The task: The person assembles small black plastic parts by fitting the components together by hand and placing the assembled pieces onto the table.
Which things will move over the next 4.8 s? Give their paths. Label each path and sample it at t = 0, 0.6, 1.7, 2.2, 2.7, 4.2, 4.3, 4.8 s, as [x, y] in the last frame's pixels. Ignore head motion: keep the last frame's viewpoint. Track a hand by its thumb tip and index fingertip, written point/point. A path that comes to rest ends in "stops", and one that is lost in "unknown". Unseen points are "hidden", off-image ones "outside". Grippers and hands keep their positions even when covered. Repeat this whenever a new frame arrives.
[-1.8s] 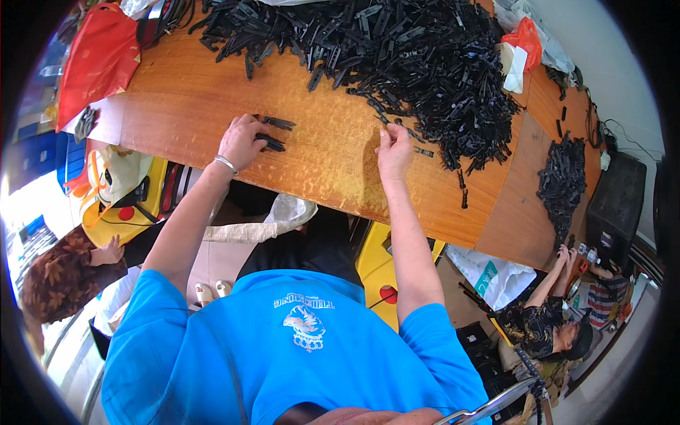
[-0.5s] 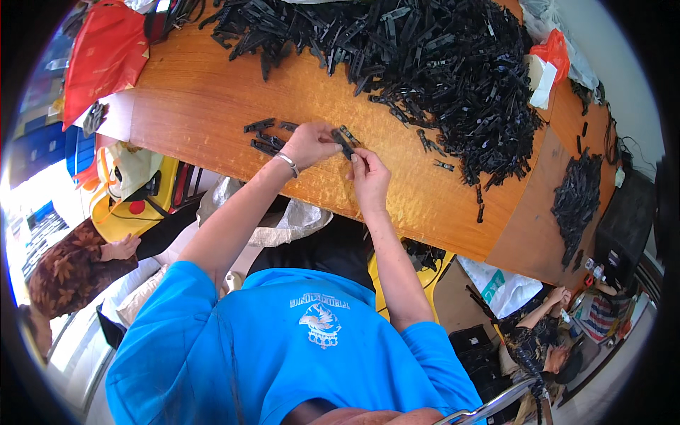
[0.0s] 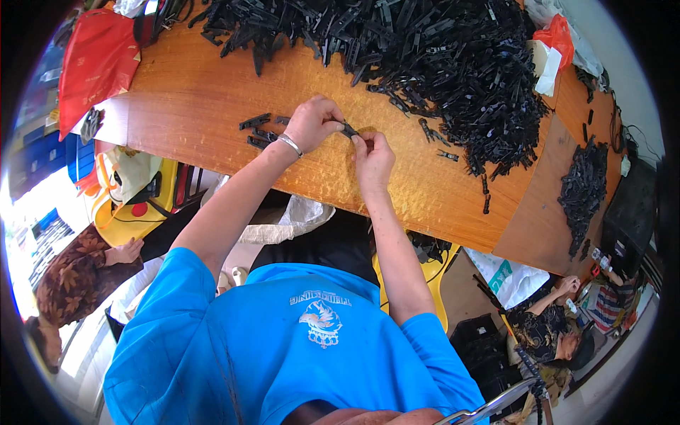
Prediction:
flat black plastic strip: [347, 130] [348, 131] [269, 129] hidden hidden hidden hidden hidden
flat black plastic strip: hidden hidden hidden [353, 77] [345, 96] [319, 166] [325, 173] [297, 215]
small black clip insert: hidden hidden [396, 102] [397, 107] [352, 128] stops
left hand: [338, 125]/[336, 119] [338, 126]/[336, 119] [259, 134]/[265, 123] [355, 87]/[345, 84] [339, 110]/[334, 113] [318, 184]/[319, 184] [320, 192]/[322, 189] [294, 231]/[293, 227]
right hand: [356, 137]/[360, 139] [354, 137]/[362, 142] [395, 106]/[403, 97] [397, 114]/[405, 102] [353, 136]/[360, 135] [390, 239]/[402, 233] [390, 239]/[400, 233] [382, 215]/[382, 211]

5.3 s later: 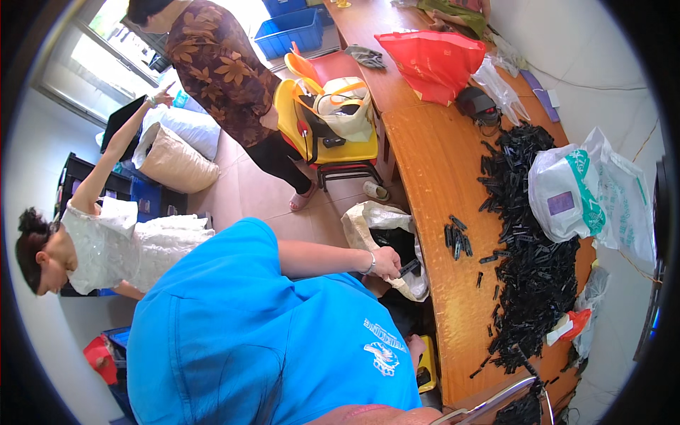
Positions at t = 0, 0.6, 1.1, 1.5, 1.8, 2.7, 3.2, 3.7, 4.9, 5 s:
flat black plastic strip: [408, 267] [407, 266] [442, 286] [459, 281] [469, 279] [461, 281] [461, 280] [464, 280] [452, 283] [453, 284]
left hand: [398, 276]/[396, 274] [398, 278]/[395, 274] [429, 287]/[433, 282] [461, 275]/[463, 272] [468, 273]/[472, 269] [459, 276]/[462, 272] [459, 275]/[461, 271] [465, 275]/[467, 271] [448, 282]/[448, 275] [449, 283]/[449, 276]
right hand: [412, 333]/[411, 331] [420, 303]/[416, 303] [437, 292]/[436, 291] [456, 287]/[459, 289] [464, 284]/[466, 289] [458, 287]/[462, 291] [457, 286]/[461, 291] [459, 285]/[461, 291] [453, 290]/[456, 293] [452, 289]/[454, 292]

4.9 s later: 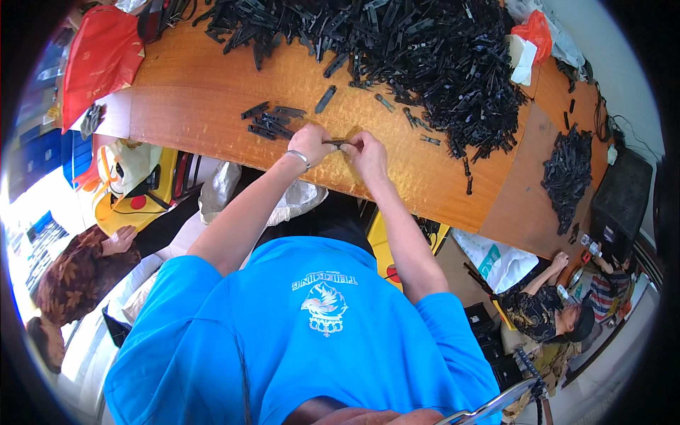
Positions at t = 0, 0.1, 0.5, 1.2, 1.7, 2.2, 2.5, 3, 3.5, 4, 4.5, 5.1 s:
flat black plastic strip: [337, 141] [337, 143] [279, 126] hidden hidden hidden hidden hidden hidden hidden hidden hidden
flat black plastic strip: [325, 99] [325, 99] [325, 99] [330, 93] [333, 127] [336, 129] [336, 129] [336, 131] [317, 151] [293, 142] [294, 143] hidden
small black clip insert: [384, 102] [384, 102] [384, 102] [335, 123] hidden hidden hidden hidden hidden hidden hidden hidden
flat black plastic strip: [335, 65] [335, 65] [335, 65] [335, 65] [335, 65] [335, 65] [335, 65] [335, 65] [335, 65] [335, 65] [336, 62] [330, 124]
small black clip insert: hidden hidden hidden hidden hidden hidden hidden [410, 116] [410, 116] [404, 115] [330, 118] [336, 119]
left hand: [331, 146]/[325, 138] [330, 149]/[325, 141] [276, 132]/[275, 123] [327, 99]/[320, 89] [330, 132]/[331, 123] [325, 129]/[322, 122] [326, 128]/[321, 121] [328, 130]/[321, 122] [309, 155]/[303, 146] [283, 147]/[286, 138] [330, 75]/[320, 66] [319, 127]/[318, 120]
right hand: [346, 144]/[353, 143] [341, 149]/[347, 146] [357, 123]/[366, 114] [341, 127]/[342, 122] [340, 137]/[338, 135] [341, 135]/[350, 135] [340, 136]/[349, 137] [340, 135]/[350, 140] [319, 156]/[324, 148] [404, 119]/[410, 112] [334, 124]/[336, 117] [337, 133]/[341, 124]

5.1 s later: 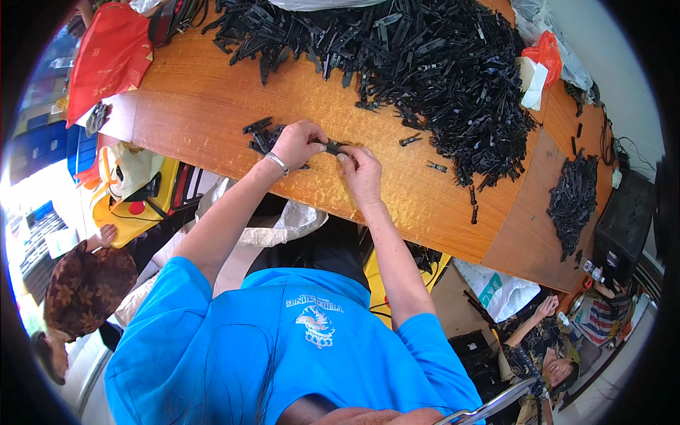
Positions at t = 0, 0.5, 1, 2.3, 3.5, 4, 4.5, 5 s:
flat black plastic strip: [333, 148] [334, 145] [334, 148] [324, 157] [349, 148] [348, 149] [344, 154] [325, 161]
left hand: [322, 150]/[321, 142] [324, 148]/[319, 139] [323, 145]/[317, 139] [317, 161]/[318, 149] [339, 148]/[337, 139] [338, 149]/[334, 142] [338, 153]/[333, 143] [318, 162]/[316, 155]
right hand: [340, 157]/[345, 147] [343, 152]/[349, 152] [340, 154]/[349, 156] [332, 164]/[336, 153] [355, 154]/[360, 153] [355, 154]/[361, 157] [354, 157]/[361, 160] [333, 166]/[333, 162]

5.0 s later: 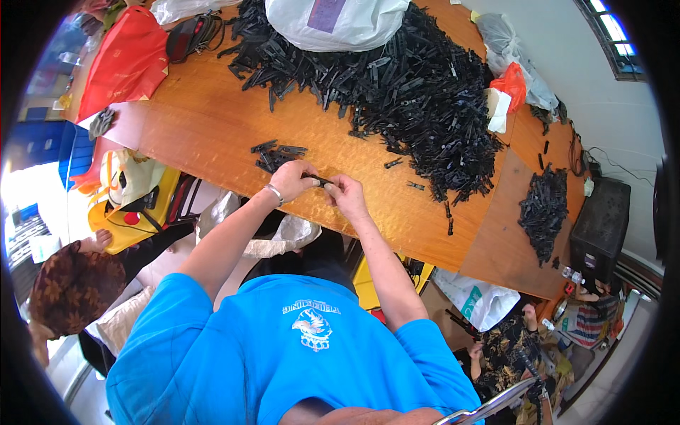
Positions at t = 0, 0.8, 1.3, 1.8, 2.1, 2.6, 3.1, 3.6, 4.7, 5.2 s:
flat black plastic strip: hidden hidden [310, 105] [338, 164] [340, 160] [340, 159] [338, 162] [337, 162] [335, 162] [337, 170]
small black clip insert: hidden [360, 143] [337, 155] [337, 154] hidden hidden hidden hidden hidden hidden
left hand: [313, 182]/[311, 176] [302, 114]/[299, 113] [310, 106]/[304, 115] [330, 167]/[327, 166] [329, 161]/[328, 153] [327, 157]/[325, 150] [327, 161]/[325, 155] [328, 161]/[326, 156] [328, 159]/[323, 152] [331, 170]/[324, 163]
right hand: [325, 186]/[326, 182] [366, 146]/[368, 141] [338, 160]/[341, 152] [346, 159]/[350, 150] [344, 167]/[350, 168] [346, 162]/[351, 164] [342, 165]/[349, 166] [340, 166]/[348, 169] [341, 164]/[348, 167] [335, 174]/[339, 174]

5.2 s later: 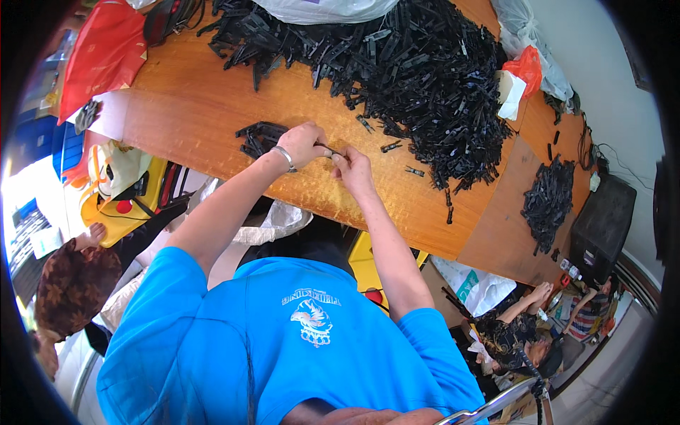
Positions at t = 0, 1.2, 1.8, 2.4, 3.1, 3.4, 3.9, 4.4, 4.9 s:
flat black plastic strip: hidden [323, 101] [333, 146] [333, 135] [334, 153] [308, 152] hidden hidden hidden
small black clip insert: [365, 124] [332, 132] [336, 133] hidden hidden hidden hidden hidden hidden
small black clip insert: [391, 146] [391, 146] [391, 146] [391, 146] [391, 146] [391, 146] [379, 147] [362, 147] [351, 143]
left hand: [324, 152]/[317, 144] [324, 112]/[321, 114] [322, 143]/[321, 136] [323, 137]/[320, 129] [325, 156]/[319, 147] [302, 153]/[300, 144] [286, 117]/[294, 108] [338, 101]/[346, 91] [327, 110]/[326, 101]
right hand: [329, 156]/[334, 156] [336, 135]/[341, 126] [340, 148]/[346, 150] [340, 140]/[349, 141] [335, 157]/[341, 158] [342, 162]/[347, 155] [382, 149]/[386, 142] [361, 147]/[369, 143] [351, 147]/[357, 142]

